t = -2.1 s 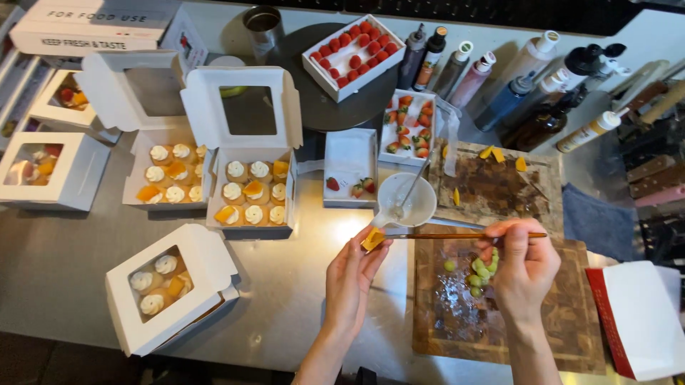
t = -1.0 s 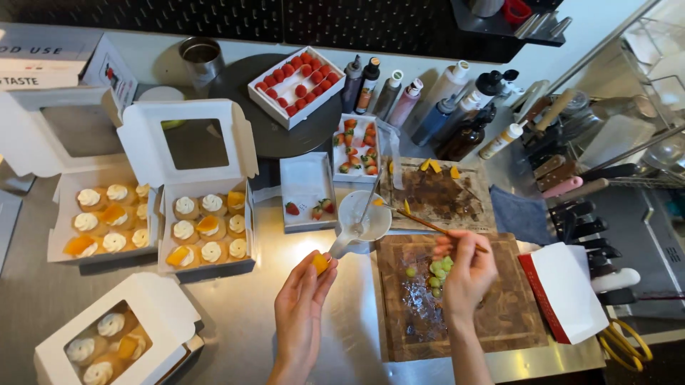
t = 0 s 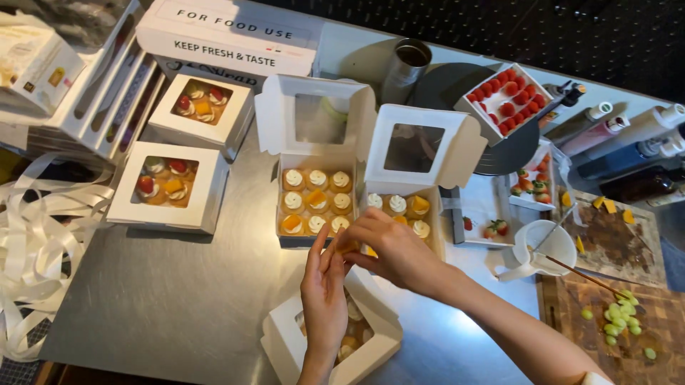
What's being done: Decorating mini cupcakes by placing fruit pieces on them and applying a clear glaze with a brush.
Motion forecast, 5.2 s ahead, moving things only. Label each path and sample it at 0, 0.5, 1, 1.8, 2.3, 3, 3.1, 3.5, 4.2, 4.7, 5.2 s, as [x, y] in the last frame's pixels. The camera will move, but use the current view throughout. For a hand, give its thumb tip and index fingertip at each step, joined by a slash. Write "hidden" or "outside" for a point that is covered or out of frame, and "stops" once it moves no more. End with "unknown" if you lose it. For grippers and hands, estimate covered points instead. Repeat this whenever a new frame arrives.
orange mango piece: [345, 252] [336, 199] [331, 169] [336, 177] [339, 183] stops
white windowed cupcake box: [340, 334] [340, 334] [340, 334] [340, 334] [340, 334] [340, 334] [340, 334] [340, 334] [307, 328] [326, 332] [284, 317]
left hand: [340, 259]/[330, 226] [326, 172]/[325, 162] [330, 172]/[328, 165] [326, 173]/[328, 170] [321, 162]/[318, 160] [392, 316]/[387, 291] [451, 331]/[427, 297] [588, 383]/[575, 352] [371, 352]/[362, 367] [400, 357]/[384, 379] [287, 246]/[278, 272]
right hand: [350, 259]/[344, 248] [333, 176]/[328, 160] [341, 179]/[335, 163] [334, 176]/[334, 173] [333, 166]/[333, 152] outside outside outside outside outside [612, 329]/[601, 314]

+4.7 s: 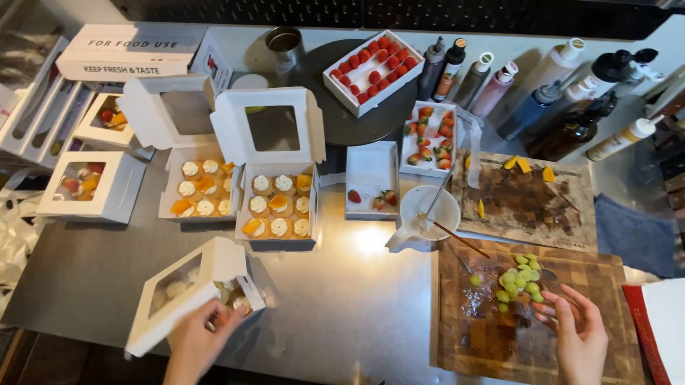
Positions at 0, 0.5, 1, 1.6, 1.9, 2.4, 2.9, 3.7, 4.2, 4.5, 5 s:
long wooden-handled glaze brush: [455, 236] [455, 236] [455, 236] [438, 217] [468, 212] [464, 215] [477, 242] [527, 328] [639, 339] [615, 346] [546, 334]
white windowed cupcake box: [195, 294] [179, 287] [192, 267] [179, 272] stops
small red strawberry with leaves: hidden hidden hidden hidden [366, 64] [408, 134] [468, 294] [513, 341] [498, 309] [476, 280] [421, 267]
left hand: [239, 310]/[222, 329] [113, 214]/[112, 237] [179, 219]/[178, 231] [367, 69]/[369, 70] [378, 77]/[371, 62] [406, 140]/[400, 119] [464, 315]/[451, 282] [496, 348]/[485, 326] [485, 308]/[484, 294] [470, 282]/[466, 272] [410, 272]/[407, 265]
right hand: [563, 303]/[565, 288] [481, 279]/[478, 265] [469, 272]/[467, 262] [458, 232]/[453, 228] [478, 223]/[471, 220] [470, 224]/[468, 220] [546, 271]/[523, 260] [607, 350]/[571, 340] outside/[679, 353] [674, 363]/[638, 352] [583, 347]/[559, 332]

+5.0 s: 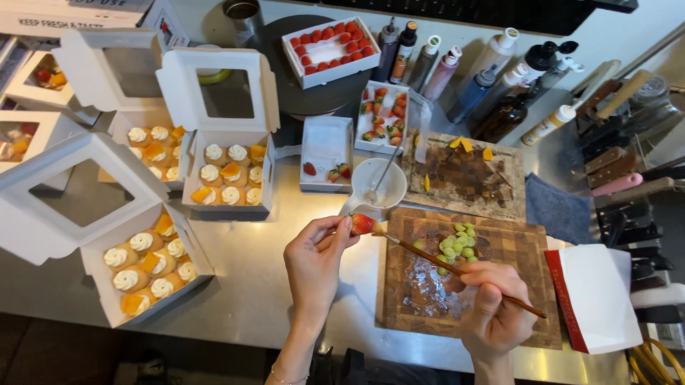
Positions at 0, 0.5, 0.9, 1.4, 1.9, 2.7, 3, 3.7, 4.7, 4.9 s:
long wooden-handled glaze brush: [458, 272] [263, 263] [132, 253] [93, 248] [204, 215] [410, 200] [415, 195] [446, 211] [465, 194] [465, 194]
small red strawberry with leaves: [361, 224] [220, 249] [129, 268] [105, 264] [132, 241] [148, 241] stops
left hand: [349, 227]/[348, 222] [201, 254]/[209, 250] [112, 269]/[121, 266] [92, 252]/[101, 251] [119, 240]/[122, 244] [122, 235]/[118, 242] [269, 175]/[272, 168] [394, 91]/[383, 102] [374, 131]/[382, 121] [381, 110]/[384, 99]
right hand: [492, 285]/[476, 277] [316, 260]/[310, 260] [192, 234]/[188, 241] [154, 234]/[147, 242] [250, 209]/[249, 211] [429, 204]/[423, 205] [414, 200]/[410, 200] [473, 214]/[462, 217] [497, 198]/[483, 201] [497, 199]/[484, 203]

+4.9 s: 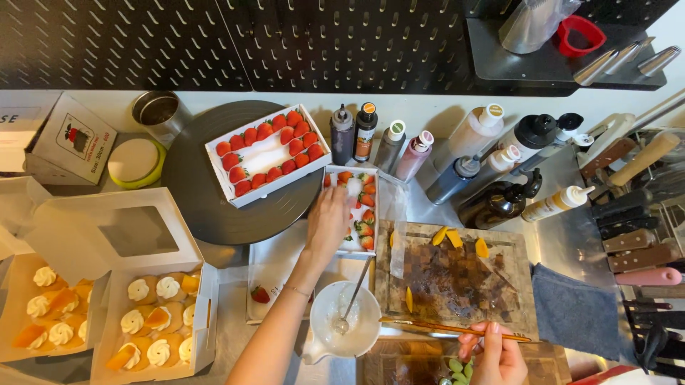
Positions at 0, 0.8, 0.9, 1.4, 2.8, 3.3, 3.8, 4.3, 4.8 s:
long wooden-handled glaze brush: [452, 328] [488, 341] [494, 351] [460, 383] outside outside outside outside outside
red strawberry: hidden [356, 185] [357, 188] outside outside outside outside outside outside
left hand: [342, 206]/[344, 192] [368, 183]/[357, 178] [367, 186]/[359, 178] outside outside outside outside outside outside
right hand: [495, 329]/[479, 331] [539, 352]/[519, 347] [552, 366]/[531, 360] outside outside outside outside outside outside

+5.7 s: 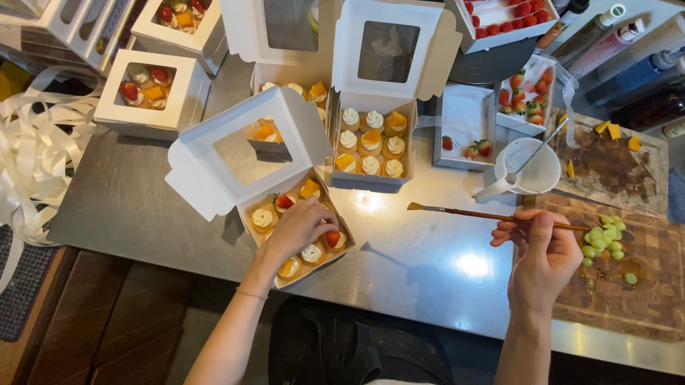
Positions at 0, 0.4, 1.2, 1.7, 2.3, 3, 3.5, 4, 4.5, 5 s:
long wooden-handled glaze brush: [498, 217] [524, 209] [571, 177] [607, 187] [602, 189] [604, 192] [639, 187] [617, 162] [644, 241] [615, 261]
large red strawberry: hidden hidden hidden hidden [523, 98] [527, 94] [582, 109] [595, 208] [512, 224] [493, 230]
left hand: [338, 231]/[333, 227] [340, 234]/[339, 224] [542, 102]/[539, 97] [500, 105]/[489, 93] [523, 109]/[526, 77] [524, 94]/[513, 91] [582, 113]/[567, 101] [584, 219]/[583, 198] [501, 219]/[497, 214] [484, 224]/[478, 223]
right hand: [545, 212]/[520, 216] [577, 206]/[552, 210] [581, 178]/[572, 177] [643, 184]/[623, 187] [639, 189]/[619, 192] [642, 193]/[622, 195] outside/[674, 192] [684, 177]/[656, 172] outside [656, 263]/[629, 264]

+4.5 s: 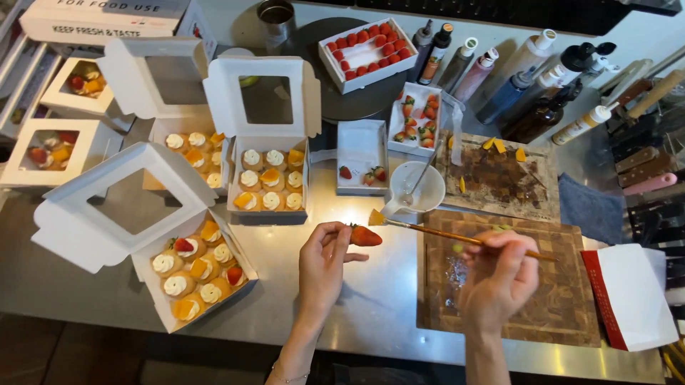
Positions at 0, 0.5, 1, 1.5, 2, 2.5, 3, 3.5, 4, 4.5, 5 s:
long wooden-handled glaze brush: [460, 238] [433, 260] [416, 264] [402, 249] [346, 234] [275, 239] [237, 254] [258, 232] [276, 221] [376, 198] [447, 189]
large red strawberry: [364, 236] [338, 243] [324, 235] [307, 228] [274, 245] [204, 269] [159, 276] [171, 279] [176, 276] [170, 280] hidden
left hand: [351, 232]/[352, 229] [326, 239]/[327, 239] [310, 232]/[312, 229] [294, 225]/[297, 223] [260, 244]/[262, 242] [191, 270]/[189, 266] [143, 277]/[141, 273] [163, 270]/[159, 272] [166, 266]/[162, 269] [157, 274]/[153, 272] [354, 202]/[352, 189]
right hand: [516, 239]/[494, 240] [459, 258]/[446, 262] [442, 270]/[430, 267] [426, 255]/[414, 250] [367, 228]/[357, 231] [292, 222]/[287, 229] [250, 245]/[246, 248] [275, 223]/[271, 226] [291, 213]/[287, 216] [400, 199]/[390, 198] [453, 190]/[450, 190]

